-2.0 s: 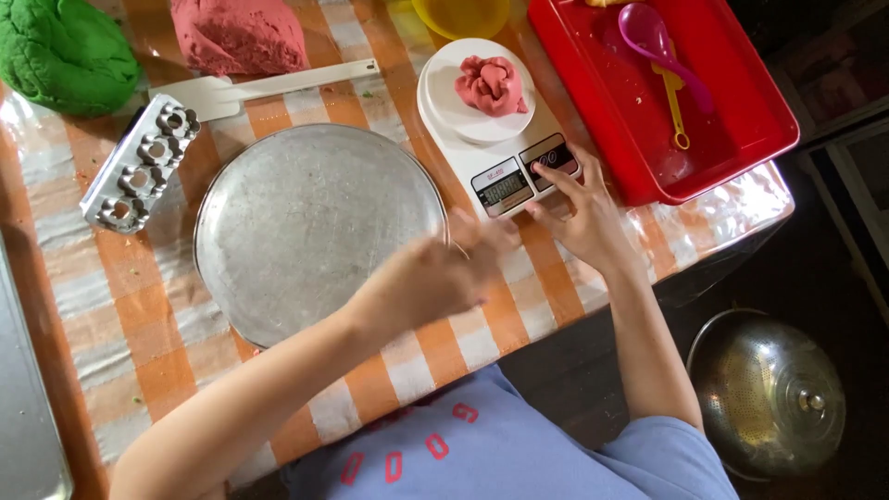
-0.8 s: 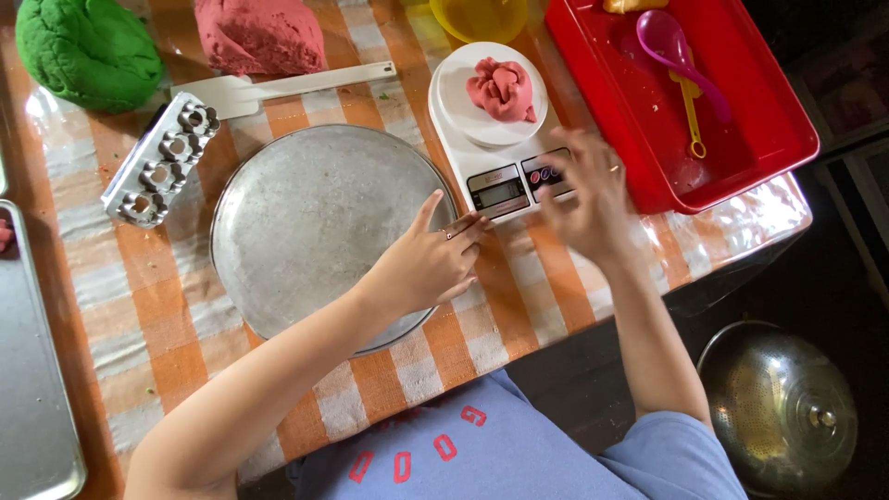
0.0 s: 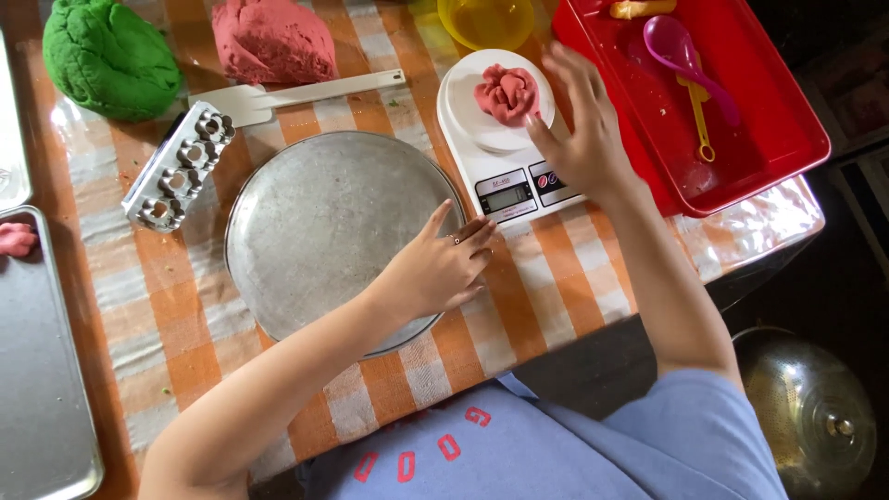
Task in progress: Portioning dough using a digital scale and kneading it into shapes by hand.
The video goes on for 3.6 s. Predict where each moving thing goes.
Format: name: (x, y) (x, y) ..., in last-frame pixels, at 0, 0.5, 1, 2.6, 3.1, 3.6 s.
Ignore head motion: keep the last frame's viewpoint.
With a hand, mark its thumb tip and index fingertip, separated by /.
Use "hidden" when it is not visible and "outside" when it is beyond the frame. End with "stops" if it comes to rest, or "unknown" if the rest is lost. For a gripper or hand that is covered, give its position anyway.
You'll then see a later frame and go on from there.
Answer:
small pink dough portion: (507, 94) (573, 65) (409, 203) hidden hidden (392, 258)
left hand: (480, 290)/(482, 252) (482, 289)/(480, 255) (500, 229)/(531, 233) unknown
right hand: (529, 114)/(549, 56) (564, 76)/(561, 61) (580, 118)/(496, 134) (539, 181)/(554, 89) (538, 178)/(559, 87) (509, 276)/(408, 207)

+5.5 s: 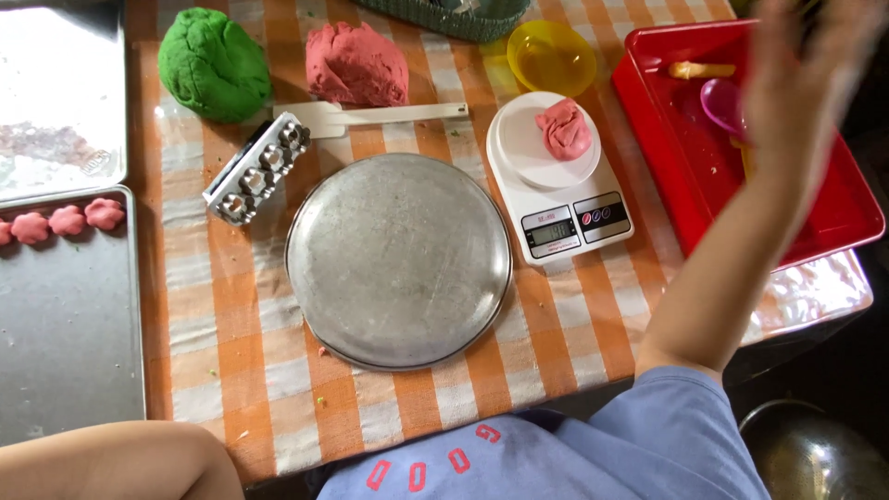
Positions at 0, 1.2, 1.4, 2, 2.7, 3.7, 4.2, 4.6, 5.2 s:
small pink dough portion: (563, 129) (578, 131) (586, 121) (380, 191) (432, 147) (447, 151) (471, 178) (476, 159) (470, 184)
right hand: (756, 21)/outside (547, 143)/(573, 121) (568, 106)/(580, 136) (500, 298)/(487, 139) (425, 126)/(443, 127) (430, 101)/(432, 131) (454, 130)/(455, 123) (444, 131)/(492, 168) (475, 165)/(462, 164)

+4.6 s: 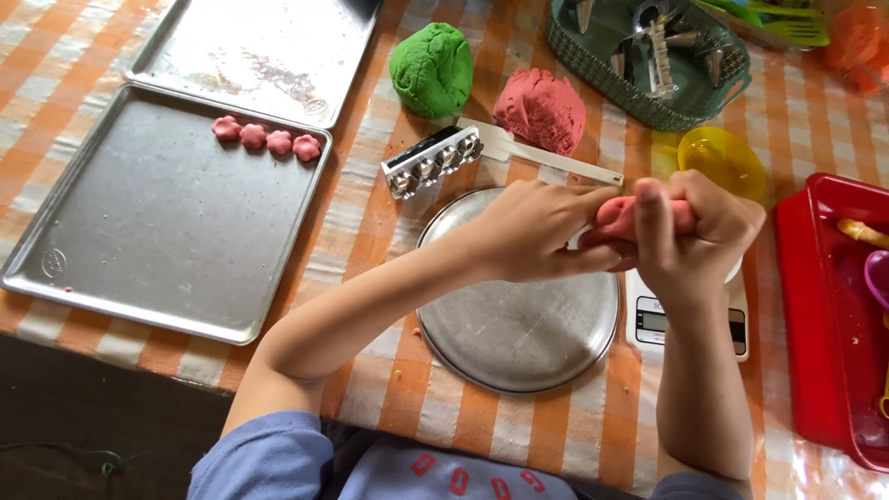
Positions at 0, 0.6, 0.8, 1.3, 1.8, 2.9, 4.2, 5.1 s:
small pink dough portion: (632, 219) (613, 238) (623, 244) (622, 256) (649, 266) (610, 279) (706, 225) (698, 231)
left hand: (617, 259)/(608, 225) (633, 260)/(650, 182) (641, 274)/(656, 200) (620, 279)/(602, 258) (638, 327)/(615, 266) (620, 300)/(632, 267) (522, 136)/(513, 72) (471, 155)/(463, 134)
right hand: (632, 183)/(651, 232) (659, 221)/(619, 218) (697, 227)/(632, 231) (688, 193)/(652, 204) (755, 223)/(734, 247) (655, 267)/(621, 260) (737, 176)/(731, 196) (511, 174)/(514, 156)

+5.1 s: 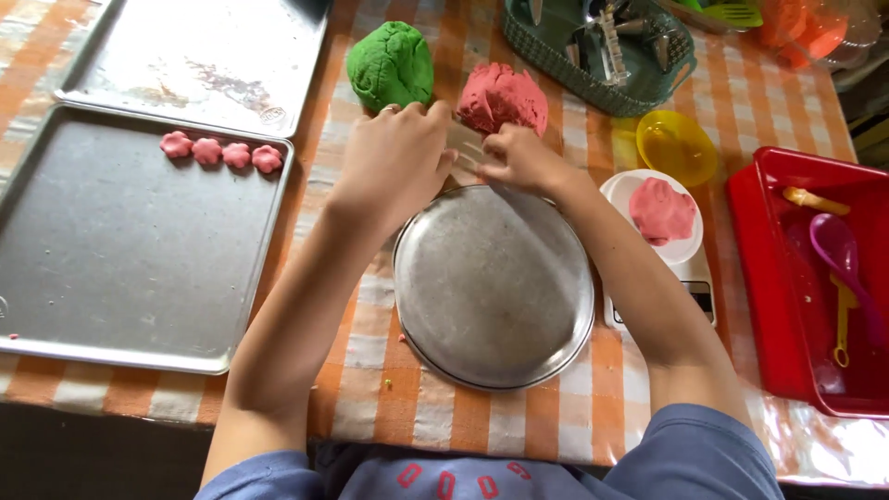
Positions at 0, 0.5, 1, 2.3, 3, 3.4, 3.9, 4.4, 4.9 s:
white plastic spatula: (507, 160) (607, 67) (534, 51) (640, 140) (547, 66) (553, 75) (570, 95) (552, 27) (554, 83)
left hand: (446, 155)/(436, 134) (432, 161)/(426, 147) (446, 154)/(431, 148) (462, 111)/(463, 106) (454, 104)/(457, 107) (492, 153)/(464, 112) (465, 118)/(467, 113) (445, 118)/(454, 124) (440, 113)/(452, 113)
right hand: (484, 170)/(485, 152) (529, 81)/(525, 23) (480, 92)/(492, 112) (533, 155)/(545, 152) (479, 68)/(491, 87) (488, 90)/(495, 103) (502, 110)/(501, 108) (489, 63)/(495, 70) (494, 104)/(501, 115)

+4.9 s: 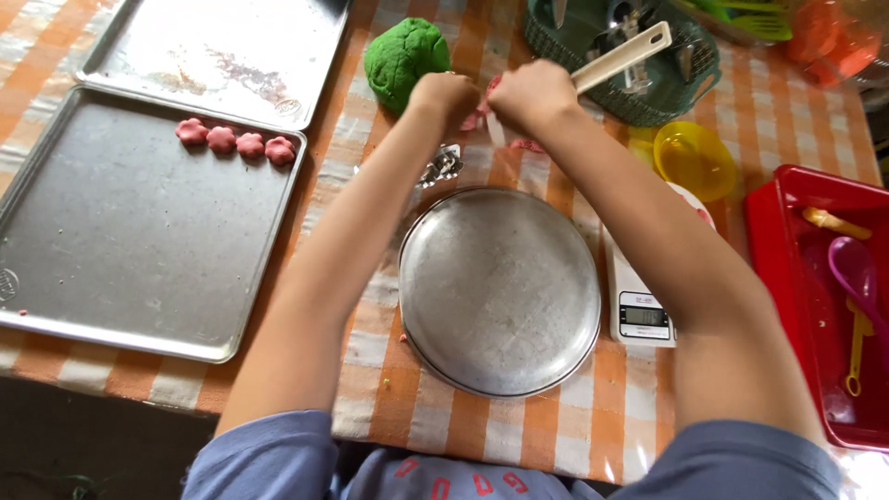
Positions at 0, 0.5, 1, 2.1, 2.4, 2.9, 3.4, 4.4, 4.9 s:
small pink dough portion: (703, 217) (703, 217) (703, 217) (703, 217) (703, 217) (703, 217) (703, 217) (676, 210) (720, 196)
white plastic spatula: (576, 81) (528, 139) stops
pink dough slice: (474, 114) (504, 11) (728, 183) (701, 223) (706, 207) (704, 214) (704, 214) hidden hidden
left hand: (457, 107)/(470, 107) (514, 40)/outside (630, 183)/(628, 93) (582, 108)/(570, 84) (569, 94)/(559, 83) (546, 74)/(529, 66) (537, 71)/(524, 61) (609, 151)/(588, 115) (655, 215)/(657, 173)
right hand: (514, 100)/(520, 111) (506, 138)/(485, 102) (712, 180)/(705, 188) (735, 205)/(749, 220) (703, 202)/(721, 192) (762, 179)/(773, 169) (742, 191)/(751, 180) (663, 215)/(693, 189) (807, 168)/(750, 143)

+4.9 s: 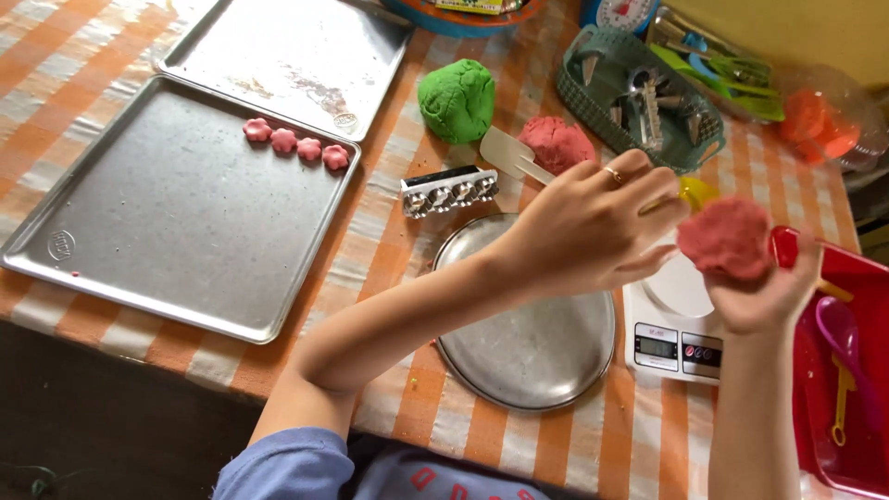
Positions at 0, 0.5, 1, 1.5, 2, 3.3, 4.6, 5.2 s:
small pink dough portion: (725, 239) (713, 284) (694, 359) (650, 333) (704, 304) (610, 318) (681, 222) (632, 247)
left hand: (673, 246)/(678, 211) (660, 290)/(677, 278) (670, 454)/(717, 277) (620, 215)/(660, 186) (724, 322)/(706, 261) (576, 167)/(625, 185) (671, 227)/(655, 193) (646, 218)/(619, 232)
right hand: (796, 225)/(747, 202) (708, 220)/(639, 242) (837, 461)/(733, 399) (716, 376)/(641, 298) (808, 364)/(722, 293) (617, 370)/(570, 256) (739, 209)/(670, 175) (694, 197)/(629, 245)

